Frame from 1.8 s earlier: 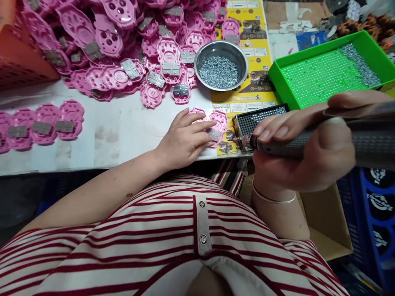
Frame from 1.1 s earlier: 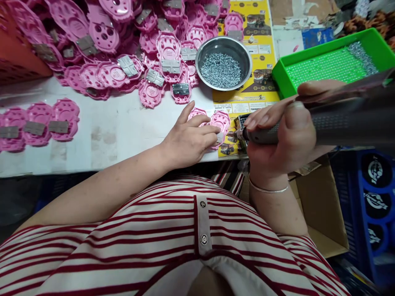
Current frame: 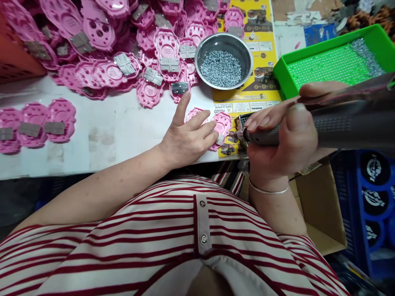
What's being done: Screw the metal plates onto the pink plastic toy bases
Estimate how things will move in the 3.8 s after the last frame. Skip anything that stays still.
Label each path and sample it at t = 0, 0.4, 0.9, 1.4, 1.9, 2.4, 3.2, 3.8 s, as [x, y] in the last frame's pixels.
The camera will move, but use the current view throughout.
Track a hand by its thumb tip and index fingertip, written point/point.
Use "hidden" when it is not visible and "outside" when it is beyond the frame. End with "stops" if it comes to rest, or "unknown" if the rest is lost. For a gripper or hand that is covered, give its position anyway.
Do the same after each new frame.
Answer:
grey electric screwdriver: [327, 123] [326, 122] [321, 122] [321, 122] [318, 121] [317, 122] [307, 114] [325, 123]
right hand: [293, 102]/[304, 88] [289, 103]/[297, 88] [287, 103]/[300, 89] [287, 100]/[300, 86] [286, 98]/[296, 86] [280, 104]/[291, 86] [265, 101]/[273, 84] [287, 103]/[282, 99]

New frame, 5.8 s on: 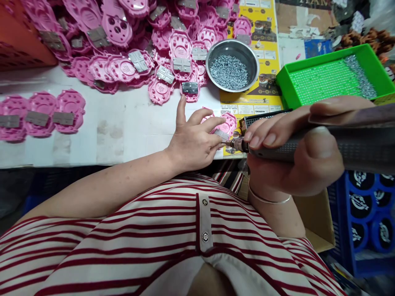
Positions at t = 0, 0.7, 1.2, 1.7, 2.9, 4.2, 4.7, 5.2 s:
grey electric screwdriver: [333, 145] [320, 133] [324, 132] [328, 130] [336, 153] hidden hidden [379, 137]
left hand: [224, 142]/[221, 146] [219, 142]/[220, 143] [217, 142]/[222, 143] [218, 143]/[219, 143] [214, 136]/[220, 130] [223, 148]/[224, 142] [223, 148]/[223, 143] [225, 150]/[227, 142]
right hand: [310, 126]/[275, 140] [272, 122]/[281, 104] unknown

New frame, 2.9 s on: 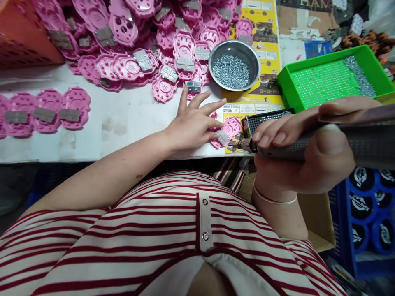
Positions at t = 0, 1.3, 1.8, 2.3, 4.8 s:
grey electric screwdriver: [336, 143] hidden hidden [378, 132] hidden
left hand: [216, 134]/[222, 128] [224, 146]/[226, 140] [225, 146]/[225, 141] [227, 148]/[229, 140] [230, 148]/[228, 134]

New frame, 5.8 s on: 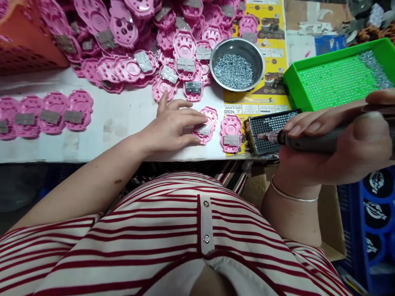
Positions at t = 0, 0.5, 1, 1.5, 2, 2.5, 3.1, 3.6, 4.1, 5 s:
grey electric screwdriver: hidden outside outside [355, 151] hidden [339, 143] [326, 128] [313, 111] [308, 107] [301, 100]
pink toy base with metal plate: [206, 126] [214, 129] [217, 127] [216, 127] [211, 126] [212, 127] [209, 128] [207, 127] stops
left hand: [203, 140]/[207, 124] [217, 140]/[218, 136] [219, 144]/[219, 133] [240, 148]/[238, 144] [234, 149]/[233, 149] [232, 149]/[228, 150] [216, 143]/[214, 142] [217, 136]/[215, 133] [222, 143]/[220, 142] [218, 143]/[216, 142]

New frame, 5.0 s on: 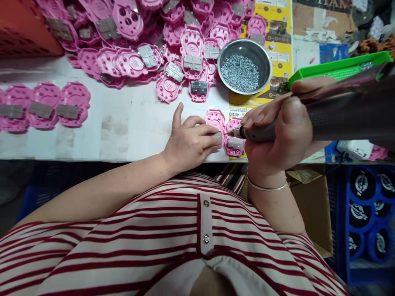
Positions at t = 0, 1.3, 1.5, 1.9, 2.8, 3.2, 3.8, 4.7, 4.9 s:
grey electric screwdriver: [324, 115] [318, 105] [318, 104] [320, 105] hidden hidden [329, 108] [318, 100] [317, 100]
left hand: [221, 146]/[219, 144] [220, 134]/[221, 137] [222, 136]/[222, 137] [221, 136]/[221, 136] [225, 138]/[224, 135] [226, 135]/[223, 136] [221, 135]/[221, 138] [218, 132]/[216, 136] [217, 132]/[216, 136]
right hand: [289, 102]/[299, 84] [279, 85]/[277, 75] [280, 95]/[286, 80] [289, 93]/[296, 77] unknown

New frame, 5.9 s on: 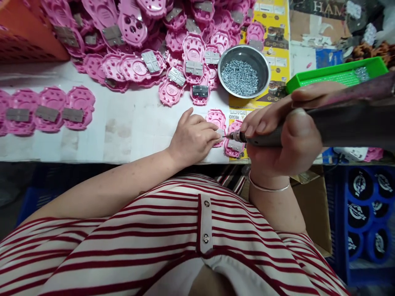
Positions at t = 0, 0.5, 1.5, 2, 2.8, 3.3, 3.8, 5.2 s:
grey electric screwdriver: [327, 123] [318, 127] [311, 122] [345, 124] outside outside hidden hidden
left hand: [221, 137]/[217, 138] [218, 137]/[217, 139] [220, 147]/[223, 128] [220, 146]/[216, 140] [221, 151]/[216, 143] [220, 151]/[216, 144] [238, 154]/[239, 150] [221, 147]/[219, 129]
right hand: [287, 118]/[297, 95] [273, 126]/[274, 99] [259, 117]/[254, 96] unknown

